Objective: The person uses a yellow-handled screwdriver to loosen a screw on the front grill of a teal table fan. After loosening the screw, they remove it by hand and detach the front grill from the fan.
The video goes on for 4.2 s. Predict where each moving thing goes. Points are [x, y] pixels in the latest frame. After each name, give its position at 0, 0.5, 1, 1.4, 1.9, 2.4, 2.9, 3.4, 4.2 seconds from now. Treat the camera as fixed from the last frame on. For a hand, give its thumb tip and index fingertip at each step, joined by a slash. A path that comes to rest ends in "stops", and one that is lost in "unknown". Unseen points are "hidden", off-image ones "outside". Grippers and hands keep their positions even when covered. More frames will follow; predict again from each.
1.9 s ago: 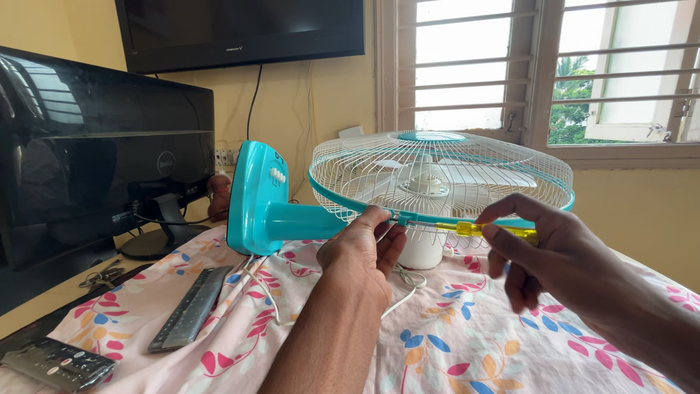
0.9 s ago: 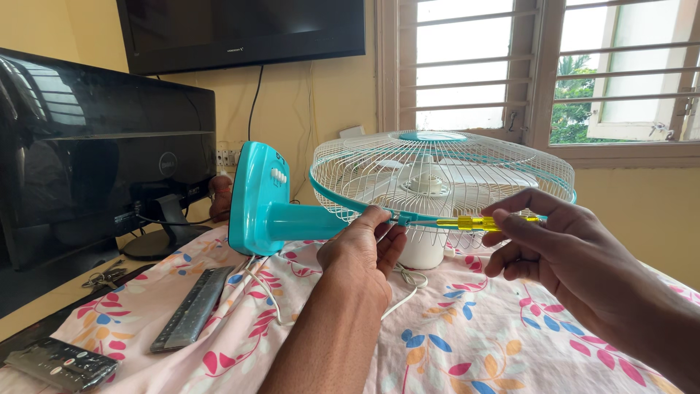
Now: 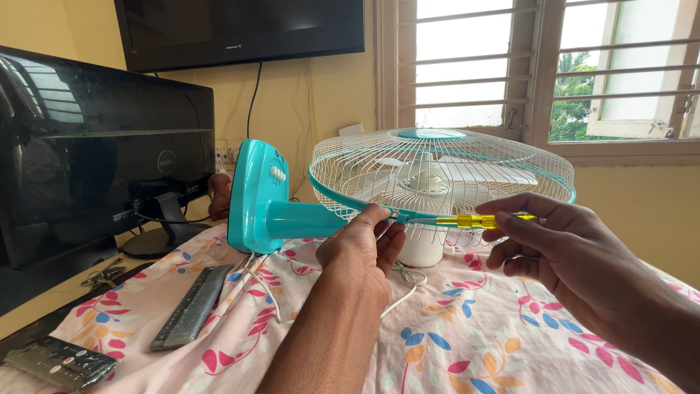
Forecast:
yellow-handled screwdriver: [476, 221] [477, 227] [476, 222] [477, 228] [478, 225] [479, 229] [480, 228] [479, 230] [478, 236]
right hand: [507, 214]/[486, 215] [499, 232]/[489, 224] [511, 209]/[487, 219] [497, 235]/[489, 224] [512, 213]/[488, 220] [508, 242]/[496, 232] [508, 221]/[491, 225] [501, 235]/[494, 225] [503, 237]/[490, 236]

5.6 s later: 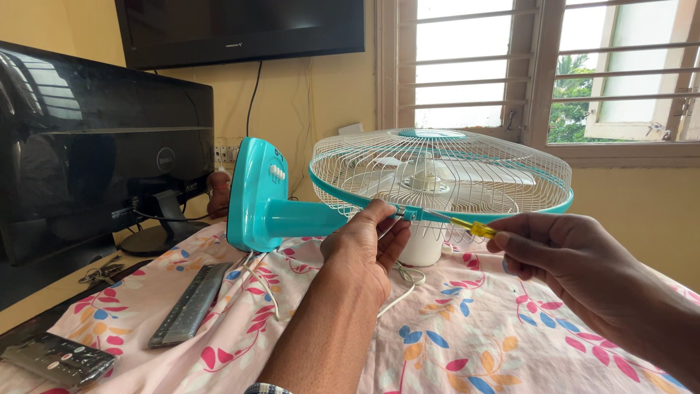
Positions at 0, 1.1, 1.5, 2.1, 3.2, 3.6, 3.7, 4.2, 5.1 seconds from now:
right hand: [507, 237]/[498, 239] [500, 228]/[493, 254] [498, 230]/[485, 241] [495, 225]/[482, 224] [492, 242]/[489, 225] [498, 227]/[494, 247] [493, 228]/[484, 234] [489, 236]/[483, 232] [483, 246]/[486, 235]

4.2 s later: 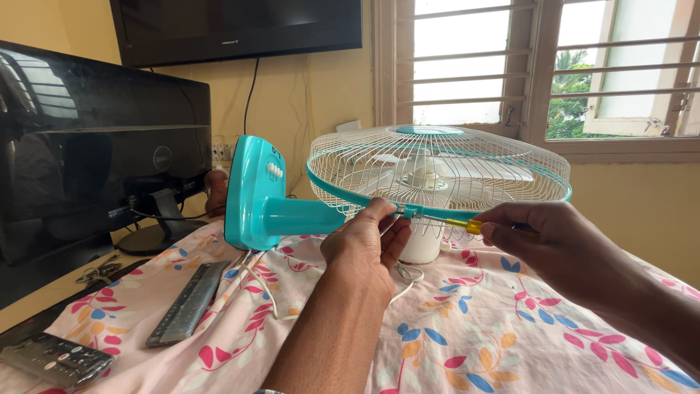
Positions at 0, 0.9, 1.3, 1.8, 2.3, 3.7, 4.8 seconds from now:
right hand: [485, 231]/[480, 228] [479, 241]/[483, 230] [484, 237]/[484, 242] [476, 243]/[481, 227] [473, 234]/[471, 225] [485, 241]/[481, 224] [490, 236]/[481, 222]

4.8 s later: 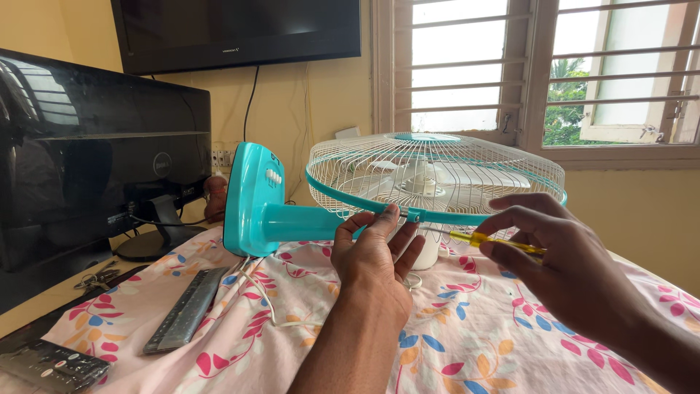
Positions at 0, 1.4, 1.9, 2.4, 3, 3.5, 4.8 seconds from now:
left hand: [395, 209]/[371, 215] [390, 207]/[384, 212] stops
right hand: [487, 245]/[478, 230] [478, 242]/[476, 242] [477, 243]/[474, 243] [478, 237]/[471, 246] [467, 249]/[473, 240] [474, 240]/[473, 222] [471, 240]/[479, 222]

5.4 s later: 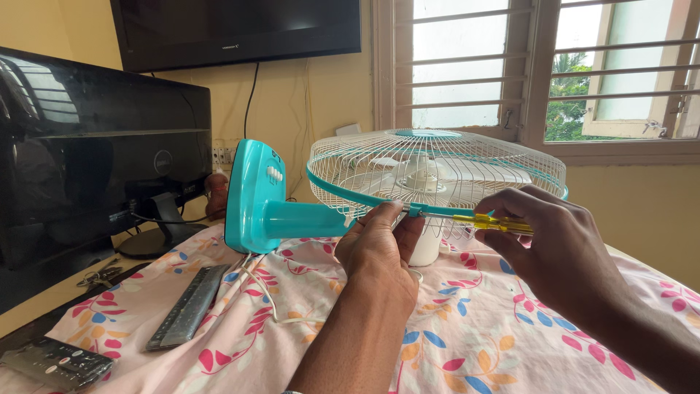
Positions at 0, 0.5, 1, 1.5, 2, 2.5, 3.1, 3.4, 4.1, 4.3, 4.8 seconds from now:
yellow-handled screwdriver: [482, 221] [481, 225] [481, 223] [491, 231] [504, 324] [485, 330] stops
small metal screw: [407, 209] [407, 207] [406, 208] [410, 211] [410, 211] [410, 211] [422, 211] stops
left hand: [397, 203]/[391, 207] [397, 199]/[391, 204] [397, 198]/[390, 205] [397, 198]/[390, 204] [397, 203]/[393, 209] [406, 202]/[396, 206] [410, 201]/[401, 205] stops
right hand: [476, 234]/[484, 216] [475, 234]/[481, 213] [475, 231]/[479, 217] [486, 242]/[500, 228] [496, 330]/[493, 316] [450, 199]/[445, 221] [436, 208]/[432, 224] [437, 214]/[433, 225] [443, 212]/[442, 216] [441, 206]/[434, 224] [439, 209]/[431, 224]

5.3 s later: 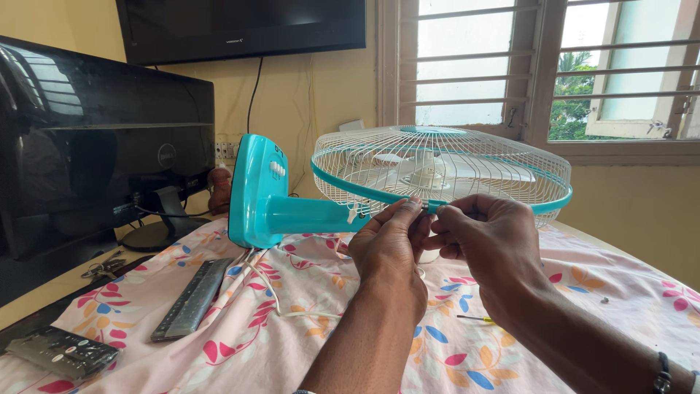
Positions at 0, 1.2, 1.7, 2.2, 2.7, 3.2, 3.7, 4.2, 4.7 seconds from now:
right hand: [439, 212]/[436, 219] [442, 207]/[434, 223] [441, 214]/[438, 220] [450, 211]/[443, 214] [452, 207]/[442, 222] [450, 206]/[440, 217] [442, 218]/[442, 214] [443, 217]/[453, 209] [449, 206]/[439, 227]

